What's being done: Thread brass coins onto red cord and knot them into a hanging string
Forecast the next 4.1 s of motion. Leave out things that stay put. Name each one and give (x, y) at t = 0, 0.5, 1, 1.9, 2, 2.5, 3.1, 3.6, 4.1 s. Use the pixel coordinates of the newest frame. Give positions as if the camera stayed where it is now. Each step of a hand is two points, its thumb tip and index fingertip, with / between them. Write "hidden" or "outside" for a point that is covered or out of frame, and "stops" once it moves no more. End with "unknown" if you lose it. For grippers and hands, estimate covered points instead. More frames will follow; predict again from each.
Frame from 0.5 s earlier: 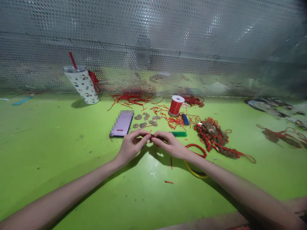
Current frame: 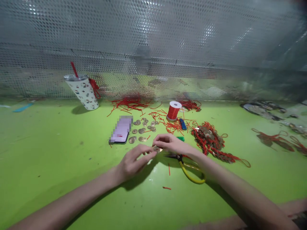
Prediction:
red cord string of brass coins: (157, 149) (156, 153) (153, 160) (199, 136) hidden hidden hidden hidden hidden
spool of red cord: (174, 111) (174, 111) (174, 111) (174, 111) (174, 111) (174, 111) (174, 111) (172, 107) (170, 134)
left hand: (149, 155)/(157, 155) (161, 153)/(159, 150) (158, 159)/(156, 162) (162, 169)/(165, 169) (160, 166)/(164, 167) (159, 164)/(162, 164) (160, 161)/(162, 163) (161, 141)/(153, 126) (145, 128)/(151, 125)
right hand: (153, 143)/(154, 148) (162, 126)/(162, 126) (149, 153)/(143, 153) (193, 135)/(191, 131) (176, 142)/(175, 140) (154, 142)/(156, 142) (172, 109)/(180, 97) (167, 112)/(180, 95) (169, 128)/(170, 120)

